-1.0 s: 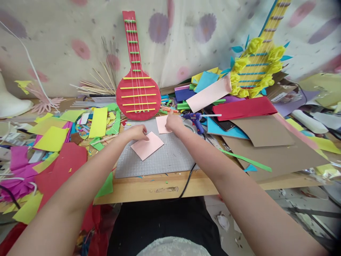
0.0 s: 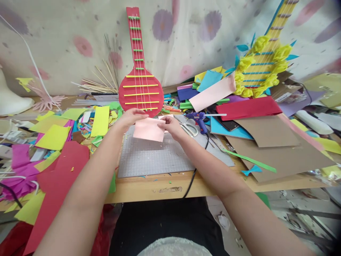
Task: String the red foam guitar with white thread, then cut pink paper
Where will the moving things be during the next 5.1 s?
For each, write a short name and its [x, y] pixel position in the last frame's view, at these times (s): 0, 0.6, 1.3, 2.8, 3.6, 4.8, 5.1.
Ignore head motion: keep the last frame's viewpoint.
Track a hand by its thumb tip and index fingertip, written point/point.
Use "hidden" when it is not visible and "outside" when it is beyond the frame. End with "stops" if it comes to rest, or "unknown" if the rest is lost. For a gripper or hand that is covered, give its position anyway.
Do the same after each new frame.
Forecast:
larger folded pink paper: [149, 130] [140, 124] [136, 125] [131, 124] stops
white-handled scissors: [187, 128] [187, 128] [187, 128] [187, 128] [187, 128] [170, 125] [166, 138]
left hand: [148, 118]/[145, 114] [142, 123]/[138, 118] [138, 123]/[134, 117] [133, 123]/[131, 118] stops
right hand: [158, 125]/[160, 122] [157, 122]/[160, 120] [170, 125]/[175, 111] [170, 123]/[173, 122] [170, 122]/[171, 112] [170, 116]/[161, 129] [167, 126]/[160, 147]

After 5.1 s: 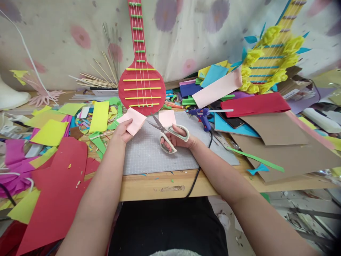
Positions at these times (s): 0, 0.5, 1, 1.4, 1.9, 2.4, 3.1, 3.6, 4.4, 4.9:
larger folded pink paper: [132, 121] [133, 121] [133, 121] [133, 121] [142, 121] [141, 120] [146, 122] stops
white-handled scissors: [168, 134] [169, 134] [169, 135] [169, 134] [168, 131] [168, 130] stops
left hand: [132, 119]/[131, 114] [133, 120]/[132, 114] [133, 120]/[132, 115] [134, 120]/[132, 114] [143, 120]/[142, 114] [142, 119]/[140, 113] [148, 122]/[147, 116] [147, 122]/[146, 116] [148, 123]/[148, 117] [150, 124]/[149, 118]
right hand: [170, 122]/[161, 144] [170, 122]/[162, 144] [169, 124]/[163, 145] [169, 123]/[163, 144] [172, 119]/[161, 139] [169, 120]/[164, 136] [171, 117]/[164, 136] [169, 117]/[164, 134] [168, 116]/[163, 132] [171, 116]/[164, 135]

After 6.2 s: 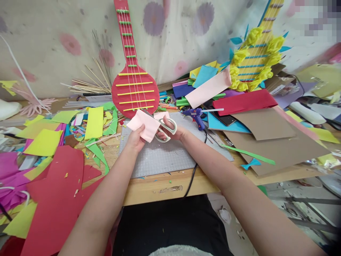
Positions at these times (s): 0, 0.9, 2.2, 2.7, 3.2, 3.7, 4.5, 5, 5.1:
larger folded pink paper: [144, 125] [148, 128] hidden [147, 123] [130, 125] [127, 126] [127, 126] [133, 125] [135, 124]
white-handled scissors: [163, 126] [164, 126] hidden [165, 119] [166, 125] [163, 134] [161, 138] [162, 133] [162, 132]
left hand: [145, 125]/[145, 121] [149, 127]/[148, 123] [130, 117]/[141, 118] [144, 123]/[144, 120] [128, 126]/[125, 121] [125, 127]/[123, 120] [127, 127]/[124, 121] [132, 126]/[129, 119] [133, 126]/[131, 119]

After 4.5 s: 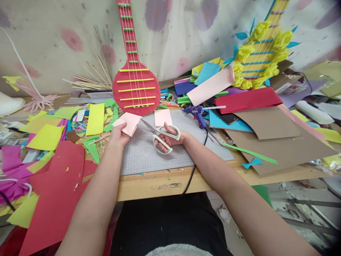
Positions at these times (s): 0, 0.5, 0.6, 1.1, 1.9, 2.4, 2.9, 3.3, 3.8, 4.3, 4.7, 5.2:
larger folded pink paper: [127, 123] [134, 121] [135, 121] [134, 120] [131, 119] [132, 118] [133, 120] [133, 120] [130, 119] [128, 119] [129, 119] [137, 121]
white-handled scissors: [161, 135] [162, 130] [162, 129] [163, 127] [156, 120] [158, 120] [154, 119] [156, 117] [162, 125] [166, 124] [163, 125] [157, 120]
left hand: [127, 124]/[124, 117] [132, 123]/[130, 116] [133, 123]/[132, 116] [134, 122]/[131, 115] [132, 121]/[128, 114] [132, 121]/[129, 114] [134, 122]/[131, 114] [133, 122]/[130, 114] [131, 121]/[128, 114] [127, 121]/[125, 115] [129, 121]/[127, 114] [137, 123]/[134, 116]
right hand: [163, 120]/[156, 145] [165, 116]/[156, 138] [166, 115]/[156, 137] [165, 115]/[159, 132] [158, 107]/[153, 127] [157, 109]/[154, 126] [154, 107]/[150, 124] [156, 106]/[153, 123] [164, 111]/[160, 133] [168, 111]/[163, 133] [165, 110]/[160, 133] [159, 106]/[154, 128]

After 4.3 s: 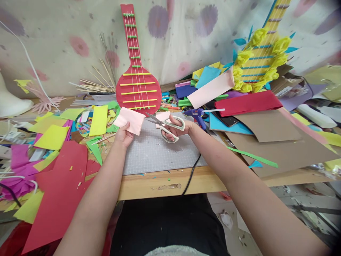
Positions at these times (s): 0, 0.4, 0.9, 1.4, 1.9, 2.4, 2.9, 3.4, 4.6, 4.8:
larger folded pink paper: [130, 121] [131, 121] [139, 123] [139, 123] [141, 126] [150, 132] [151, 132] [152, 132] [150, 127] [143, 130]
white-handled scissors: [166, 126] [163, 126] [158, 122] [154, 120] [162, 112] [166, 123] [167, 122] stops
left hand: [129, 123]/[127, 116] [131, 123]/[130, 116] [139, 124]/[136, 118] [139, 125]/[139, 119] [141, 126]/[139, 121] [151, 132]/[151, 129] [151, 133]/[150, 129] [150, 131]/[150, 129] [146, 126]/[144, 124] [140, 120]/[139, 123]
right hand: [169, 113]/[164, 135] [166, 112]/[161, 135] [160, 108]/[155, 129] [152, 108]/[149, 124] [160, 104]/[159, 116] [157, 132]/[162, 126] [160, 132]/[164, 126] [160, 132]/[165, 126] [160, 126]/[164, 124] [161, 121]/[162, 125]

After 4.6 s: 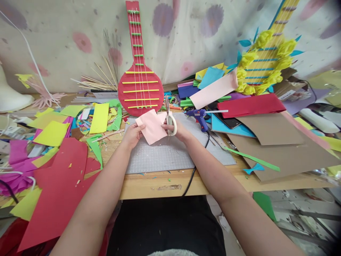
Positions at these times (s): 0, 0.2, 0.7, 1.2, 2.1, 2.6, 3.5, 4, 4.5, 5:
larger folded pink paper: [151, 127] [145, 128] [146, 134] [152, 124] [150, 123] [137, 122] stops
white-handled scissors: [169, 120] [171, 121] [165, 126] [172, 117] [170, 118] [173, 126] [166, 126] [167, 125] [168, 124] [170, 128]
left hand: [147, 125]/[145, 123] [142, 119]/[141, 122] [144, 112]/[144, 124] [134, 113]/[148, 114] [151, 124]/[150, 119] [138, 121]/[134, 115] stops
right hand: [162, 126]/[166, 123] [163, 120]/[164, 124] [158, 133]/[156, 127] [160, 123]/[167, 119] [158, 123]/[166, 120] [166, 127]/[170, 134] [160, 127]/[166, 132] [161, 129]/[166, 131] [162, 129]/[168, 132] [163, 127]/[168, 136]

